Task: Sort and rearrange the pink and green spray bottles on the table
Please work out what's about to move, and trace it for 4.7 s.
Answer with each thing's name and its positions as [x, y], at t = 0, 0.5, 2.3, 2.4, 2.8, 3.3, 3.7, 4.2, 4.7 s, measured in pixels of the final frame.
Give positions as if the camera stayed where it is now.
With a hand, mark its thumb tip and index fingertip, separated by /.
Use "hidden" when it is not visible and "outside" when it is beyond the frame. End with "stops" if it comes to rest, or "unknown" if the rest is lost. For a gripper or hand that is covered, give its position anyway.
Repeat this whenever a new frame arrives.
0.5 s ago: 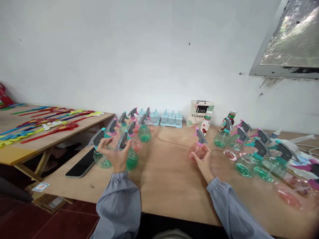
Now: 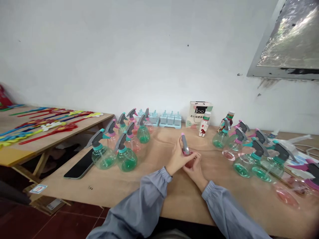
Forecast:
pink spray bottle: [188, 155] [176, 162] [164, 155] [165, 152] [164, 131] [163, 124] stops
green spray bottle with teal trigger: [246, 163] [246, 163] hidden hidden [205, 158] [194, 156] [185, 154] [174, 162] [176, 172]
left hand: [196, 155]/[184, 138] [177, 142]/[176, 136] [171, 144]/[166, 134] [170, 148]/[166, 139] [168, 136]/[162, 128] [168, 126]/[159, 120] [193, 153]/[180, 136] [174, 143]/[175, 138] [178, 147]/[178, 147]
right hand: [183, 163]/[191, 153] [250, 156]/[266, 156] unknown

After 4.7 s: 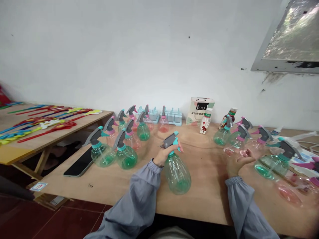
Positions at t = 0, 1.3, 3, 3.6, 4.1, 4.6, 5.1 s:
green spray bottle with teal trigger: [176, 171] [163, 140] [163, 130] stops
pink spray bottle: [235, 144] [234, 145] [179, 157] [172, 161] [175, 165] [175, 164] [159, 148]
green spray bottle with teal trigger: [222, 134] [222, 134] [222, 133] [215, 139] [200, 151] stops
left hand: [179, 144]/[179, 145] [168, 129]/[167, 130] [177, 147]/[182, 141] [172, 146]/[174, 143] [174, 149]/[178, 143] [173, 147]/[174, 145] [162, 136]/[162, 134]

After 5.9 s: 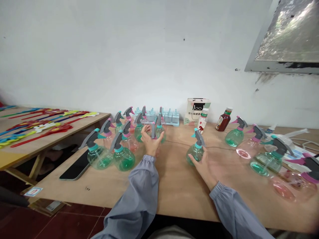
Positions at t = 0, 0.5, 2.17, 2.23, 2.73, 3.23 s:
green spray bottle with teal trigger: [195, 153] [194, 153] [174, 172] [173, 173] [173, 170] [176, 168]
pink spray bottle: [289, 185] [289, 185] [212, 156] [205, 154] [197, 147] [197, 147]
left hand: [163, 132]/[147, 125] [169, 143]/[153, 132] [177, 148]/[178, 147] [177, 149]/[179, 146] [176, 141]/[175, 147] [180, 147]/[182, 149]
right hand: [190, 154]/[201, 146] [193, 155]/[200, 147] [205, 163]/[214, 152] [199, 158]/[207, 147] [189, 152]/[199, 142] [190, 152]/[199, 142]

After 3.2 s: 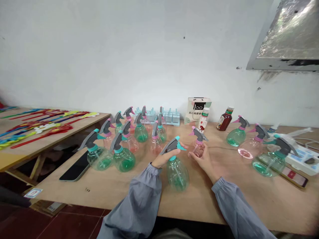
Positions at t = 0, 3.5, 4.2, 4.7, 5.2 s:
green spray bottle with teal trigger: [176, 169] [150, 161] stops
pink spray bottle: [197, 147] [184, 172] [179, 159] [181, 133] [176, 122]
green spray bottle with teal trigger: [270, 162] hidden hidden hidden [226, 165]
left hand: [181, 148]/[182, 150] [183, 144]/[183, 148] [190, 150]/[183, 138] [185, 140]/[178, 132] [179, 127]/[174, 119]

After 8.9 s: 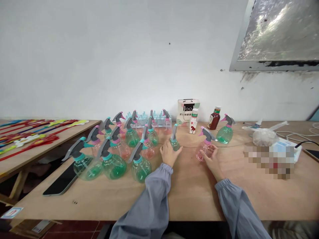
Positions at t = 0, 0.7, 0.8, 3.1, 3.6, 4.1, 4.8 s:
green spray bottle with teal trigger: [173, 143] [168, 132] stops
pink spray bottle: [205, 149] [204, 149] [203, 150] [180, 174] [169, 156] [171, 150] [169, 144]
green spray bottle with pink trigger: [225, 133] [225, 133] [225, 133] hidden hidden [214, 169] [202, 167]
left hand: [179, 147]/[170, 139] [177, 135]/[164, 129] [185, 140]/[171, 130] [177, 147]/[178, 152] [177, 143]/[173, 140] [174, 152]/[168, 144] [173, 148]/[164, 142]

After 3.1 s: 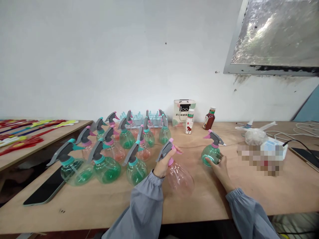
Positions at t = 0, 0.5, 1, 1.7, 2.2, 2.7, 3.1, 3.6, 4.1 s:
pink spray bottle: [178, 175] [166, 157] [168, 151] [166, 144] stops
green spray bottle with pink trigger: hidden hidden [210, 169] [199, 167] [189, 175] [186, 174] [187, 173] [213, 157] hidden
left hand: [175, 147]/[175, 153] [174, 144]/[169, 141] [171, 153]/[165, 145] [170, 149]/[160, 143] stops

